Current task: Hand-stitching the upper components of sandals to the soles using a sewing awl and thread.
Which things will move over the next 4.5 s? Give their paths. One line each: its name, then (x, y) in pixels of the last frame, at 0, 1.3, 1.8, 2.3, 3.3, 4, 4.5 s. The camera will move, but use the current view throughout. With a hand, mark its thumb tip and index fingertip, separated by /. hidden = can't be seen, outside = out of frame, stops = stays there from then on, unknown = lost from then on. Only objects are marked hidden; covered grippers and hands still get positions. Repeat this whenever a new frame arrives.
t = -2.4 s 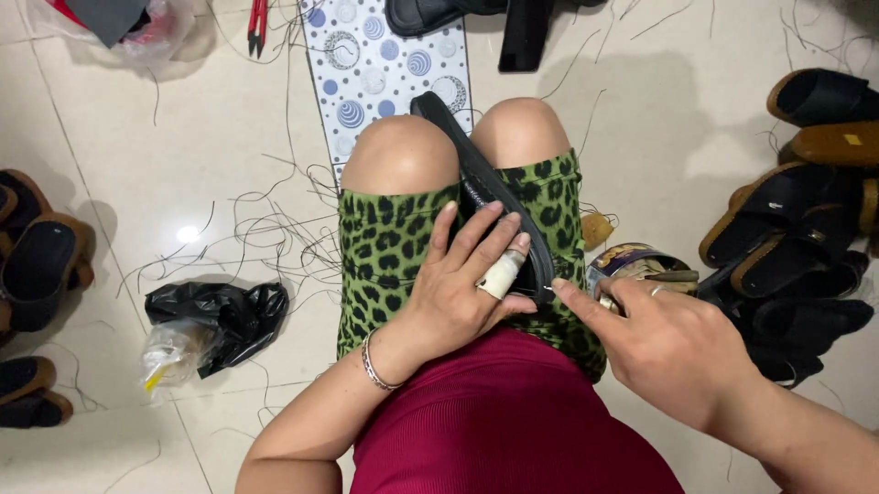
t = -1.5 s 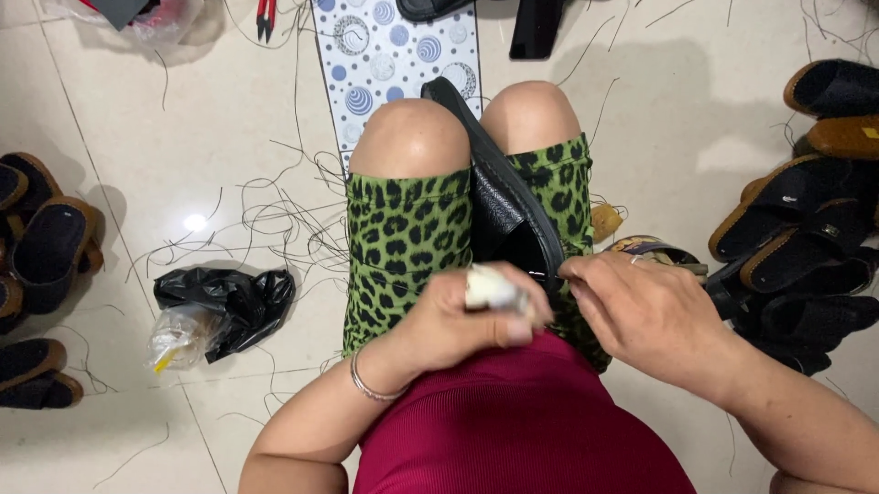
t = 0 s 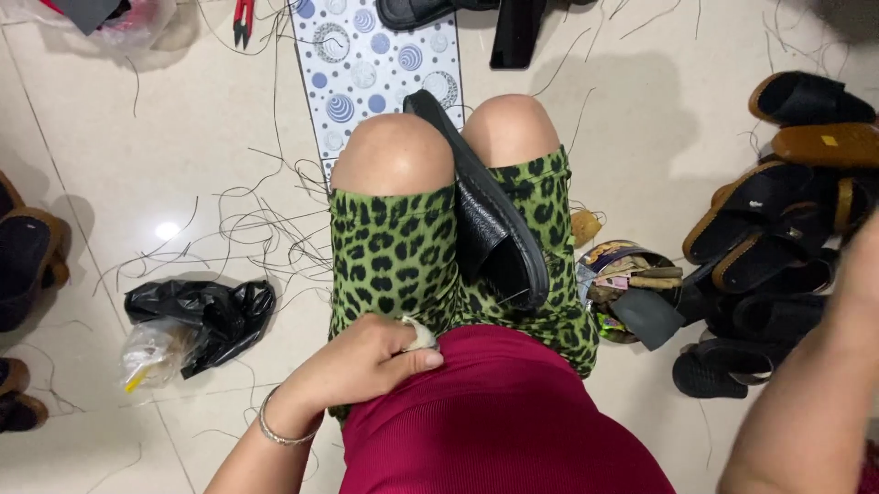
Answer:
black slide sandal: (488, 203) (488, 203) (482, 196) (485, 185) (491, 201) stops
wooden-handled sewing awl: hidden (594, 293) (599, 293) (555, 285) (606, 295) (635, 280) hidden
black stitching thread: (508, 299) (504, 291) hidden hidden hidden (534, 292) (502, 308)
left hand: (437, 353)/(417, 358) (218, 231)/(205, 235) (531, 307)/(513, 238) (534, 298)/(520, 246) (514, 311)/(523, 279) (479, 280)/(491, 260) (487, 316)/(491, 305)
right hand: (842, 190)/(843, 174) (607, 312)/(570, 275) (615, 313)/(560, 284) (559, 292)/(563, 272) (638, 323)/(583, 283) (623, 286)/(613, 314) (544, 331)/(525, 307)

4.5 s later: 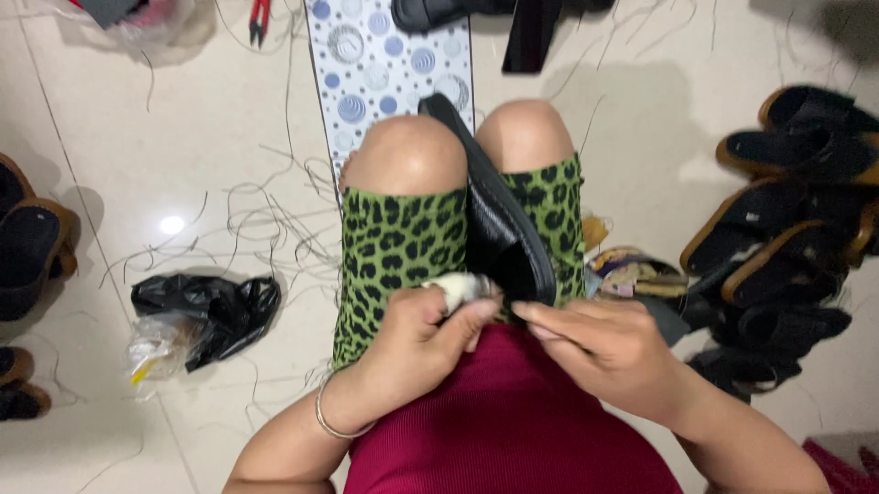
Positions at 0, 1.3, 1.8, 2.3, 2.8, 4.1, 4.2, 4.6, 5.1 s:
black slide sandal: (497, 203) (482, 198) (502, 190) (498, 183) (491, 175) (489, 176) (490, 178) (498, 178) (489, 172)
wooden-handled sewing awl: hidden (620, 331) (595, 249) (653, 232) (596, 295) (555, 295) (569, 296) (620, 314) (618, 292)
black stitching thread: (505, 309) hidden (333, 294) hidden hidden hidden hidden (587, 314) (515, 311)
left hand: (491, 317)/(494, 306) (544, 324)/(528, 287) (270, 279)/(309, 307) (288, 263)/(261, 263) (529, 308)/(516, 234) (517, 295)/(507, 287) (528, 305)/(525, 284) (521, 295)/(528, 244) (511, 332)/(518, 280)
right hand: (547, 332)/(528, 308) (569, 306)/(566, 321) (552, 244)/(552, 195) (633, 224)/(656, 149) (602, 315)/(554, 289) (556, 297)/(548, 280) (574, 310)/(553, 285) (608, 326)/(591, 317) (546, 323)/(527, 304)

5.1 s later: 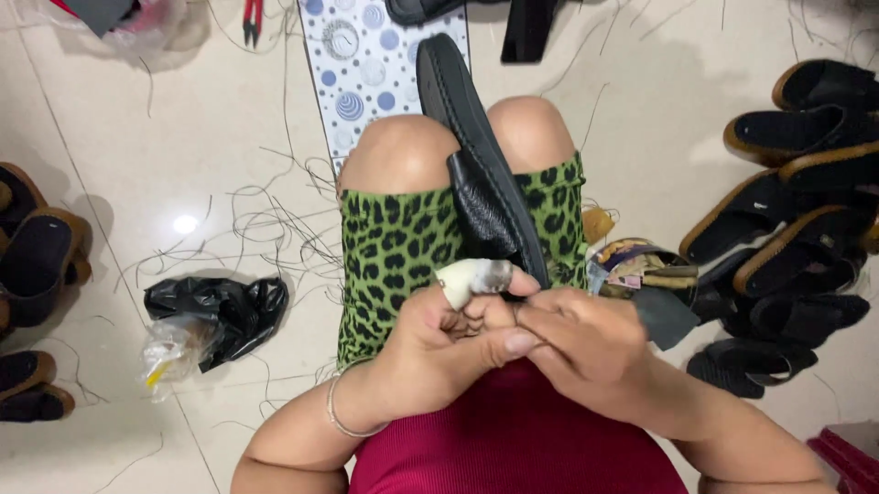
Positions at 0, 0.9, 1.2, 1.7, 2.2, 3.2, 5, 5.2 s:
wooden-handled sewing awl: (624, 289) (620, 248) (656, 314) (605, 284) (585, 279) (672, 292) (625, 294) (631, 237)
black stitching thread: (516, 312) (513, 282) (511, 284) (507, 287) hidden hidden hidden (517, 273)
left hand: (510, 335)/(518, 281) (277, 186)/(326, 200) (511, 322)/(511, 289) (349, 219)/(338, 190) (540, 294)/(519, 221) (498, 282)/(518, 229) (538, 308)/(518, 232) (329, 234)/(353, 237)
right hand: (550, 321)/(530, 303) (598, 252)/(597, 291) (599, 320)/(590, 295) (614, 306)/(563, 276) (591, 294)/(557, 271) (659, 316)/(631, 263) (583, 295)/(580, 301) (610, 266)/(593, 202)

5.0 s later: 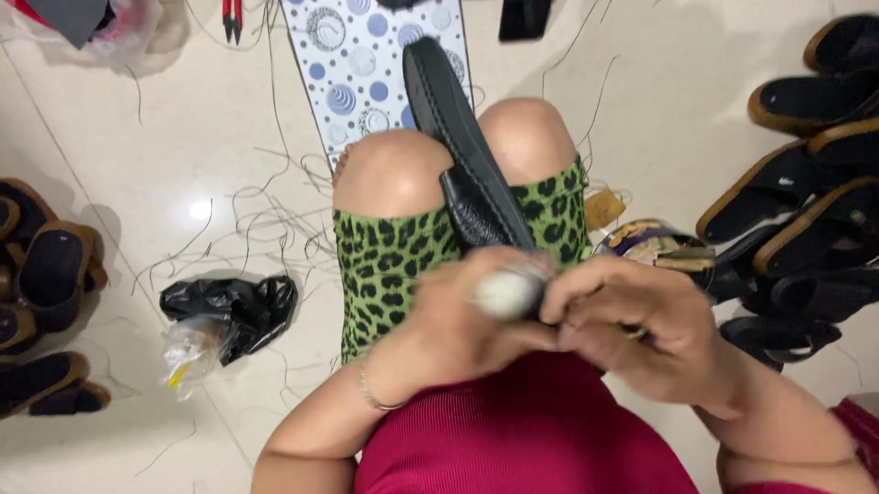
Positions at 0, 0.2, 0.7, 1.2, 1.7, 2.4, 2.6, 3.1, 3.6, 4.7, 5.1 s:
wooden-handled sewing awl: (632, 329) (641, 263) (599, 286) (535, 285) (549, 282) (643, 268) (591, 289) (673, 322) (802, 321) (668, 250) (648, 239)
black stitching thread: hidden (514, 300) hidden hidden hidden hidden hidden (595, 299) (590, 294) (606, 214) (609, 199)
left hand: (538, 333)/(515, 256) (318, 257)/(341, 263) (515, 307)/(477, 241) (533, 304)/(505, 224) (514, 364)/(511, 354) (558, 319)/(521, 240) (562, 308)/(528, 214) (536, 306)/(521, 225) (534, 308)/(534, 245) (534, 299)/(538, 265) (436, 304)/(443, 306)
right hand: (585, 328)/(582, 333) (617, 294)/(600, 222) (624, 311)/(554, 282) (566, 296)/(558, 287) (567, 296)/(560, 270) (653, 289)/(619, 234) (602, 298)/(562, 251) (725, 344)/(714, 358) (870, 376)/(828, 349) unknown

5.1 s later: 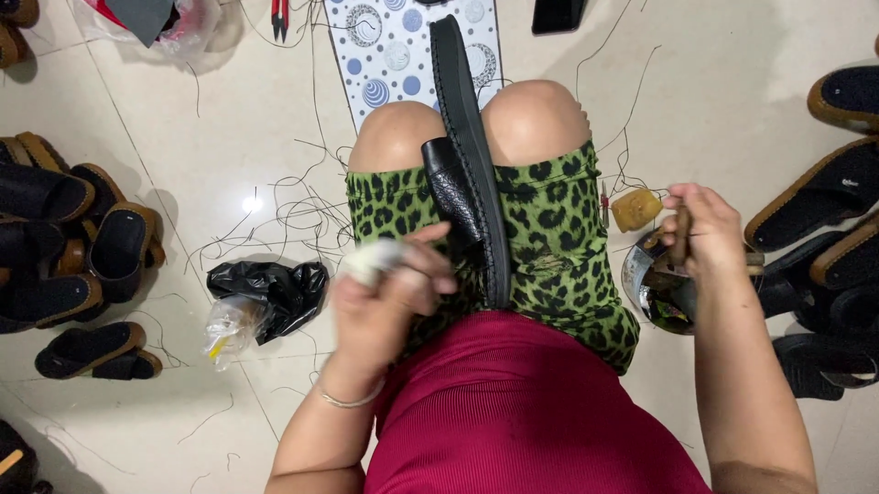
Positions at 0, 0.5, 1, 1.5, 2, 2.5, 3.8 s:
black slide sandal: (470, 167) (470, 167) (465, 153) (468, 149) (464, 150) (444, 191) (462, 153)
wooden-handled sewing awl: (681, 233) (599, 235) (539, 265) (535, 268) (512, 277) (519, 285) (544, 267)
left hand: (421, 274)/(427, 275) (344, 247)/(312, 248) (502, 292)/(449, 316) (499, 290)/(452, 313) (493, 283)/(462, 298) (474, 318)/(447, 315) (477, 281)/(478, 251)
right hand: (693, 188)/(676, 188) (597, 243)/(582, 205) (537, 280)/(513, 253) (535, 274)/(500, 262) (518, 288)/(493, 264) (500, 296)/(497, 258) (554, 285)/(516, 263)

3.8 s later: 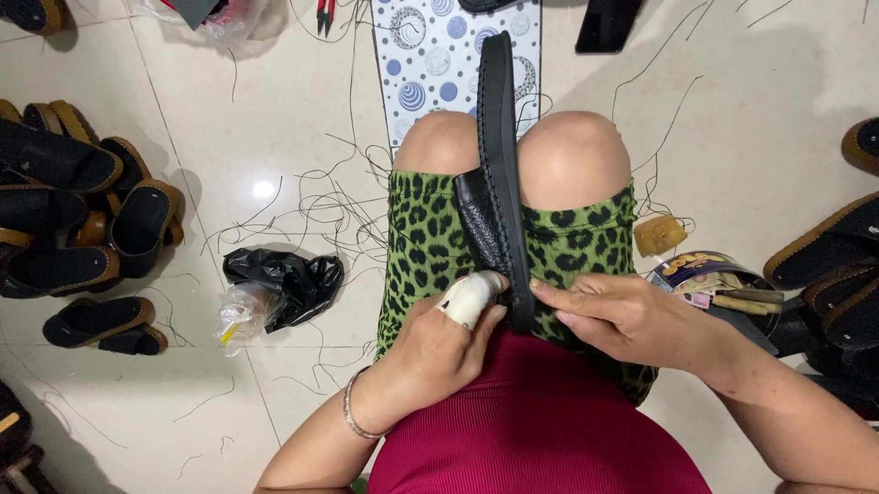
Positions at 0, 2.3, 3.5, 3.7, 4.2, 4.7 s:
black slide sandal: (497, 185) (481, 185) (515, 152) (504, 154) (232, 259) (473, 313)
wooden-handled sewing awl: (563, 299) hidden hidden hidden hidden (650, 260)
small red thread snips: (620, 224) (620, 224) (620, 224) (620, 224) (611, 217) (661, 191)
left hand: (498, 310)/(502, 282) (502, 311)/(490, 213) (527, 300)/(537, 290) (517, 295)/(518, 287) (352, 231)/(360, 220) (556, 300)/(547, 313)
right hand: (571, 318)/(534, 292) outside (677, 274)/(667, 262) (686, 209)/(681, 199) (605, 229)/(616, 230) (659, 215)/(672, 178)

